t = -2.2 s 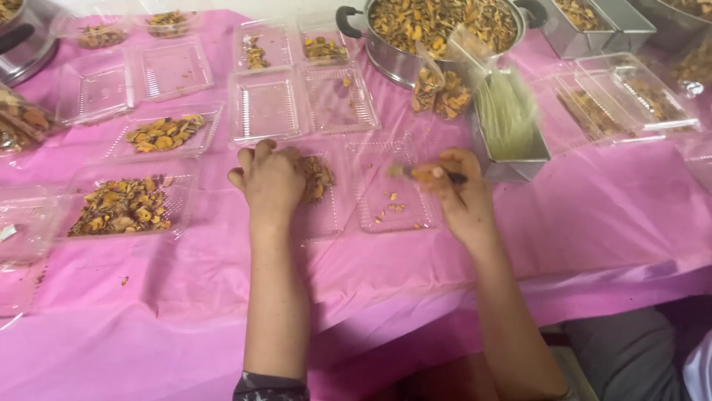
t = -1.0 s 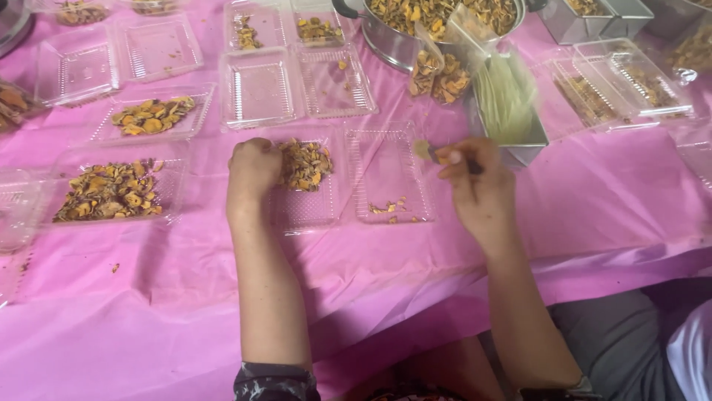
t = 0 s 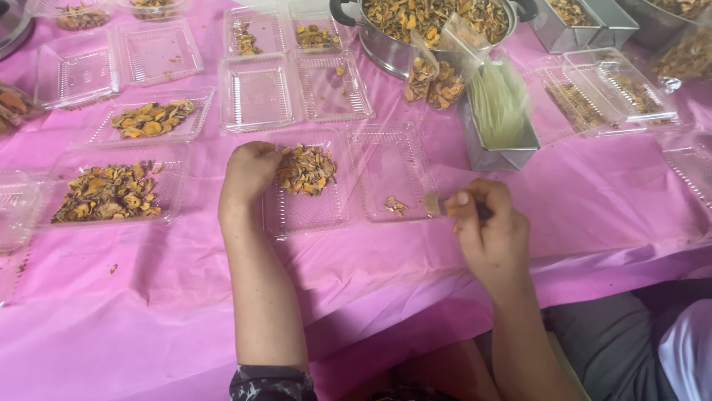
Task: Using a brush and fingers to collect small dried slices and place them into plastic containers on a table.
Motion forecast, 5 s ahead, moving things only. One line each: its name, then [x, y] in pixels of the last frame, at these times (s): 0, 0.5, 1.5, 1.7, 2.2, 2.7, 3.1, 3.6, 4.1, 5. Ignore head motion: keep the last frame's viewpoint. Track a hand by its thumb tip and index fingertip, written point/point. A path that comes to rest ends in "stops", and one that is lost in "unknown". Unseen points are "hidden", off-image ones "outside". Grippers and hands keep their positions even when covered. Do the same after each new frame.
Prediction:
yellow-handled brush: [456, 207] [444, 209] [463, 193] [465, 190] [470, 184] [451, 197] [440, 199] [458, 201] [463, 209] [454, 193]
left hand: [279, 159]/[276, 153] [268, 158]/[266, 149] [397, 202]/[398, 202] [402, 188]/[407, 184] [398, 157]/[400, 147] [358, 144]/[362, 130] [357, 192]/[364, 176] [383, 218]/[387, 204] [367, 215]/[371, 209] [385, 210]/[383, 214]
right hand: [466, 194]/[466, 195] [471, 200]/[464, 200] [507, 192]/[497, 195] [507, 195]/[500, 196] [517, 214]/[509, 204] [489, 207]/[477, 208] [454, 202]/[446, 204] [480, 200]/[472, 203] [486, 196]/[476, 200] [499, 189]/[486, 191]

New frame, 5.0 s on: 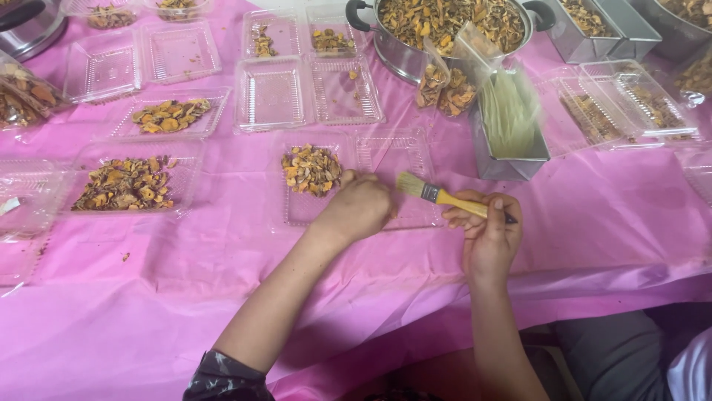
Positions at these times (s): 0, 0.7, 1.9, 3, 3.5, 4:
yellow-handled brush: [456, 200] [467, 205] [456, 199] [475, 210] [452, 202] [448, 180]
left hand: [387, 214]/[385, 218] [389, 211]/[390, 210] [372, 218]/[371, 211] [395, 169]/[396, 172] [323, 152]/[322, 148] [284, 161]/[278, 146]
right hand: [501, 199]/[488, 200] [511, 204]/[497, 205] [468, 208]/[460, 207] [497, 232]/[483, 228] [454, 210]/[446, 212] [438, 220]/[435, 190]

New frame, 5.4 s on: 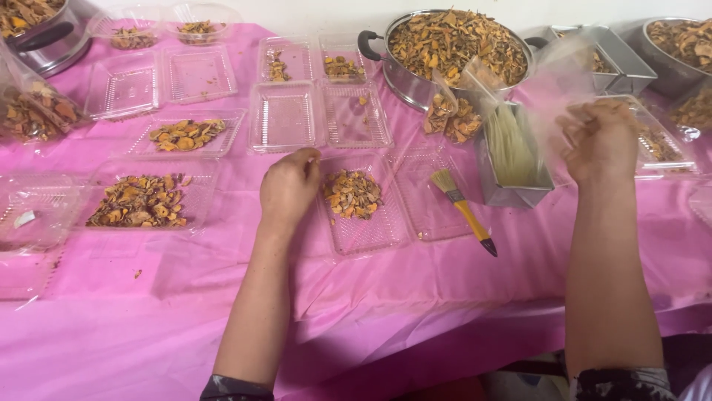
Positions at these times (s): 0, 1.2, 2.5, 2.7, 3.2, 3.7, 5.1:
small clear zip bag: [556, 84] [384, 219] [369, 228] [352, 206] [328, 176] [339, 184] [348, 177]
small heap of dried slices: [352, 194] [352, 194] [352, 194] [347, 197] [342, 201] [365, 171] [371, 175]
left hand: [313, 163]/[317, 154] [403, 259]/[392, 183] [394, 271]/[389, 198] [375, 234]/[358, 184] [352, 202]/[325, 162] [358, 209]/[334, 158] [368, 201]/[343, 150]
right hand: [583, 111]/[597, 110] [403, 235]/[395, 223] [385, 254]/[376, 241] [380, 219]/[372, 198] [355, 210]/[347, 189] [365, 180]/[355, 149] [379, 181]/[358, 162]

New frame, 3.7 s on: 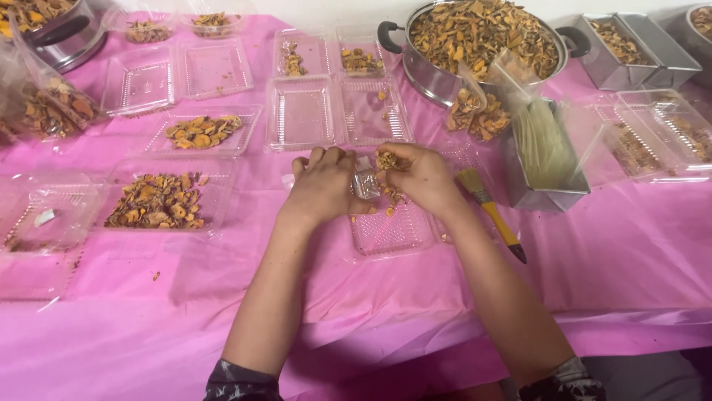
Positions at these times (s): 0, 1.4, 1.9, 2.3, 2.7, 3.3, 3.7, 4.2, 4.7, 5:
small clear zip bag: [358, 184] [368, 177] [368, 178] [366, 178] [372, 179] [371, 170] [345, 158] [315, 166] [316, 167] [331, 169]
small heap of dried slices: [389, 173] [388, 180] [382, 178] [382, 182] [383, 183] [376, 178] [350, 178] [314, 177] [311, 184] hidden
left hand: [378, 211]/[353, 156] [388, 202]/[362, 148] [387, 207]/[364, 153] [383, 209]/[364, 156] [375, 200]/[367, 143] [387, 201]/[366, 142] [374, 168]/[354, 124] [325, 142]/[319, 111] [338, 157]/[320, 121] [355, 193]/[333, 143]
right hand: [385, 181]/[375, 147] [401, 182]/[379, 161] [394, 181]/[380, 166] [392, 182]/[380, 154] [394, 172]/[394, 157] [400, 152]/[406, 140] [395, 165]/[378, 138] [351, 219]/[350, 172] [357, 223]/[341, 174] [369, 199]/[355, 192]

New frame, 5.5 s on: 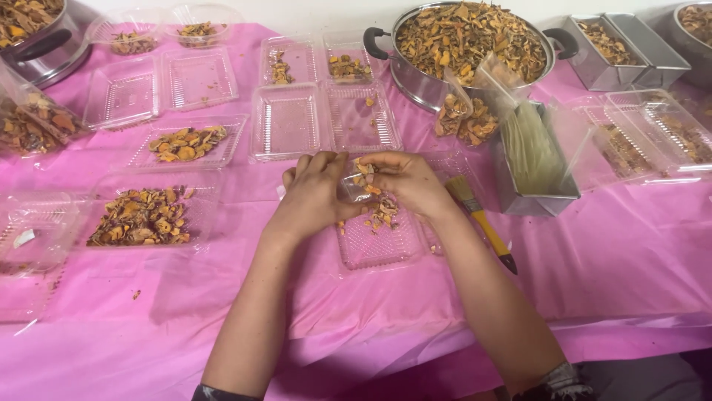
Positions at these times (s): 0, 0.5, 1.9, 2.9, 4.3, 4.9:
small clear zip bag: [350, 186] [349, 182] [325, 181] [313, 156] [336, 182] [359, 190]
single orange dried slice: [369, 101] [369, 101] [369, 101] [351, 101] hidden [379, 162]
left hand: [366, 211]/[346, 157] [367, 206]/[346, 158] [342, 177]/[332, 131] [336, 177]/[301, 125] [348, 209]/[331, 155] [374, 219]/[361, 163]
right hand: [365, 183]/[357, 157] [377, 194]/[355, 172] [408, 119]/[399, 110] [350, 104]/[354, 106] [385, 209]/[378, 207] [374, 171]/[375, 151]

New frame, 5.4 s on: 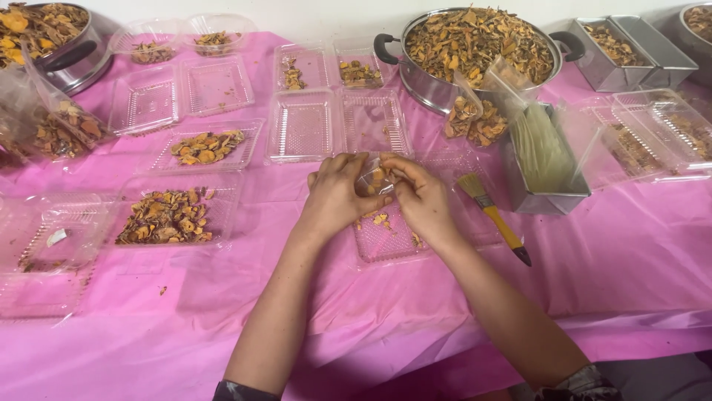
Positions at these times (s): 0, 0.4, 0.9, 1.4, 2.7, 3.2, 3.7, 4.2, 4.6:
clear plastic clamshell container: [425, 209] [425, 209] [425, 209] [425, 209] [425, 209] [425, 209] [442, 210] [441, 210] [423, 214]
small clear zip bag: [370, 180] [367, 179] [367, 168] [363, 169] [328, 194] [325, 195] [321, 191] [342, 210] [328, 211]
small heap of dried slices: hidden hidden hidden hidden [325, 202] [322, 202] [317, 201] [336, 217] [321, 218]
left hand: [388, 204]/[366, 156] [388, 202]/[365, 150] [386, 194]/[365, 142] [385, 189]/[371, 145] [351, 147]/[347, 158] [344, 149]/[344, 160] [327, 143]/[325, 157] [372, 179]/[371, 193] [349, 176]/[347, 194]
right hand: [400, 183]/[383, 162] [395, 170]/[384, 153] [376, 149]/[364, 140] [380, 141]/[357, 129] [361, 198]/[360, 197] [352, 207]/[351, 194] [376, 193]/[378, 190] [388, 211]/[389, 194] [390, 197]/[378, 179]

